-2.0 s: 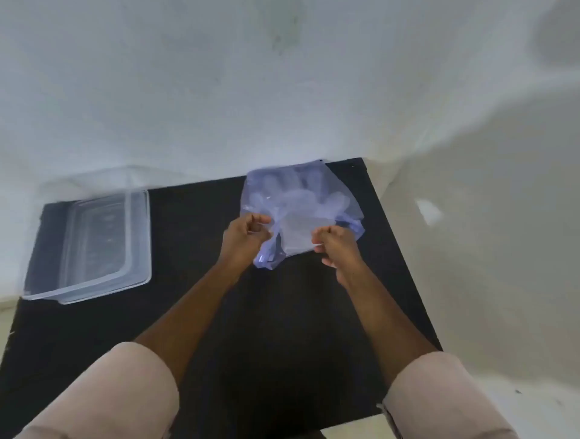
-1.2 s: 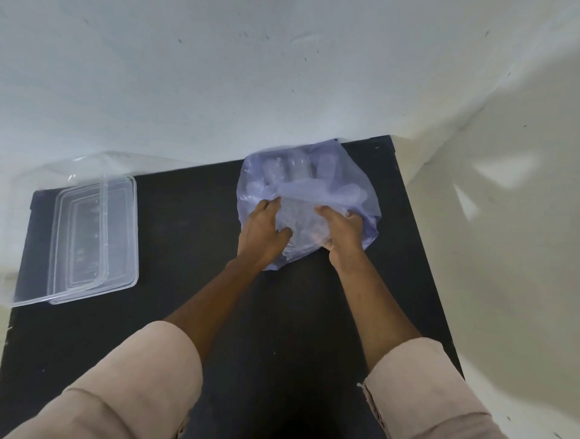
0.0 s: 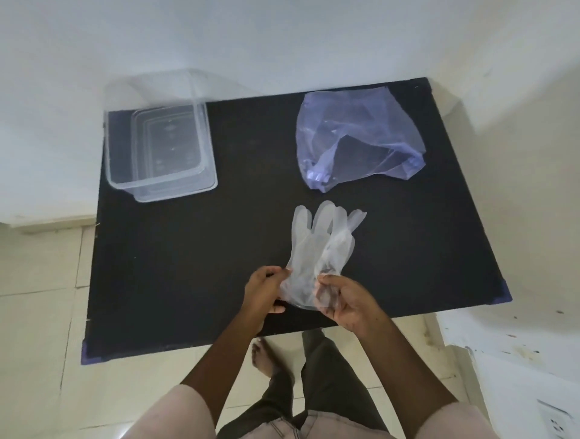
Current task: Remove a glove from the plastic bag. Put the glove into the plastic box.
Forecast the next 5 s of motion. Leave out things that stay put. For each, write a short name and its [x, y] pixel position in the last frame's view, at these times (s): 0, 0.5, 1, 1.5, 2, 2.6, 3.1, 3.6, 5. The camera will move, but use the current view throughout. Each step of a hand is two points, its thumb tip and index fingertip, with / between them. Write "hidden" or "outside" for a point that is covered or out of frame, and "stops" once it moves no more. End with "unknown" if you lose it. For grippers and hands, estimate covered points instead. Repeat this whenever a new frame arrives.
clear plastic glove: [319, 253] [291, 255] [288, 253] [288, 252] [289, 246] [295, 250] [333, 200] [351, 182] [438, 156]
clear plastic glove: [317, 256] [296, 254] [294, 251] [294, 250] [292, 255] [294, 273] [296, 263] [298, 256] [297, 251]
left hand: [289, 270]/[285, 273] [257, 280]/[265, 286] [243, 285]/[264, 293] [264, 292]/[269, 295] [267, 306]/[259, 283] [291, 330]/[270, 290] [290, 329]/[270, 289] [290, 331]/[272, 288] [380, 80]/[379, 93]
right hand: [314, 280]/[314, 276] [311, 278]/[323, 277] [256, 296]/[268, 285] [275, 290]/[269, 293] [287, 272]/[283, 276] [321, 228]/[316, 232] [365, 153]/[357, 158] [386, 120]/[379, 131] [466, 175]/[476, 145]

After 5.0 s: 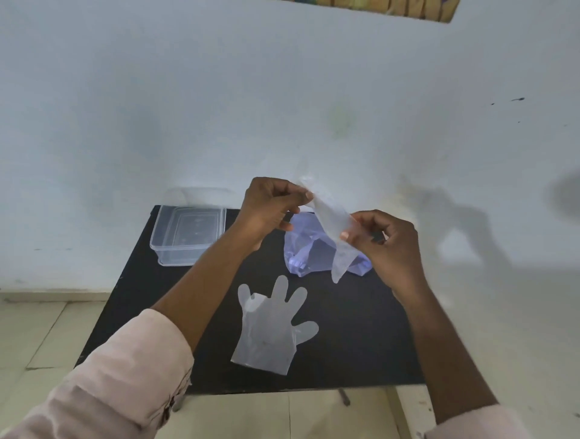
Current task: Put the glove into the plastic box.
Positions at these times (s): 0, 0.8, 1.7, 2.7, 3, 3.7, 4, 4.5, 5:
clear plastic glove: [333, 222] [328, 232] [231, 189] [196, 191] [194, 165] [197, 209] [197, 221] [198, 236] [197, 236]
left hand: [311, 194]/[309, 197] [304, 209]/[299, 210] [174, 163]/[179, 166] [166, 151]/[167, 150] [162, 131]/[163, 129] [174, 219]/[174, 220] [177, 226]/[177, 231] [176, 239]/[173, 241] [181, 228]/[180, 226]
right hand: [342, 228]/[349, 221] [362, 221]/[360, 226] [236, 167]/[228, 172] [203, 153]/[198, 155] [202, 134]/[196, 135] [206, 216]/[203, 217] [209, 228]/[208, 228] [209, 241]/[206, 245] [208, 229]/[198, 224]

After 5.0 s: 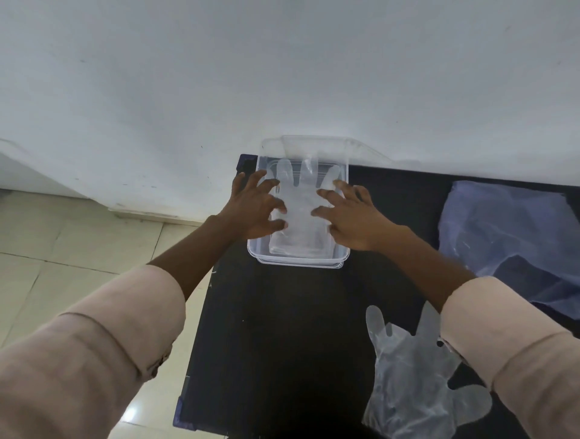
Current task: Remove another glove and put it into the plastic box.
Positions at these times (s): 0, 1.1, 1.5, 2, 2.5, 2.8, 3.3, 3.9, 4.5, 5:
clear plastic glove: [415, 380] [415, 380] [407, 370] [419, 369] [422, 352] [436, 362] [485, 371] [466, 356] [354, 195] [309, 105]
left hand: [288, 221]/[285, 212] [400, 414]/[409, 415] [391, 435]/[398, 435] outside/[413, 428] [413, 423]/[410, 412] [416, 418]/[416, 405] outside/[477, 425] [451, 438]/outside [301, 165]/[303, 177] [262, 83]/[262, 99]
right hand: [330, 227]/[312, 212] outside outside outside [466, 433]/[484, 405] [495, 424]/[497, 425] outside outside [408, 194]/[408, 194] [358, 89]/[354, 87]

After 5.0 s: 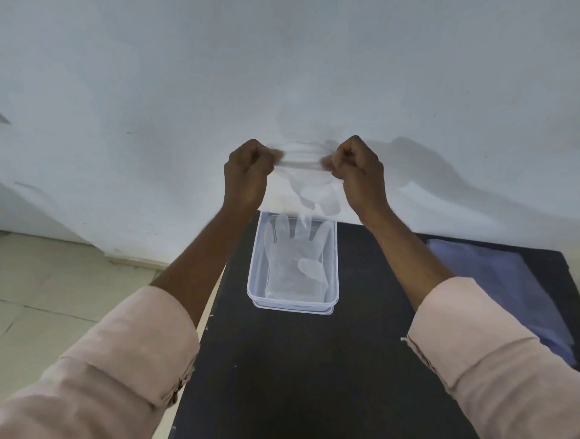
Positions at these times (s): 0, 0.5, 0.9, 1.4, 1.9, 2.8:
clear plastic glove: [305, 174] [299, 211] [300, 197] [303, 147] [298, 219] [297, 254]
left hand: [273, 160]/[272, 170] [275, 213]/[274, 222] [269, 172]/[272, 175] [269, 139]/[271, 140] [280, 254]/[277, 254] [278, 288]/[267, 281]
right hand: [342, 167]/[339, 166] [331, 214]/[330, 219] [328, 175]/[325, 169] [340, 139]/[341, 138] [323, 248]/[321, 251] [323, 279]/[318, 280]

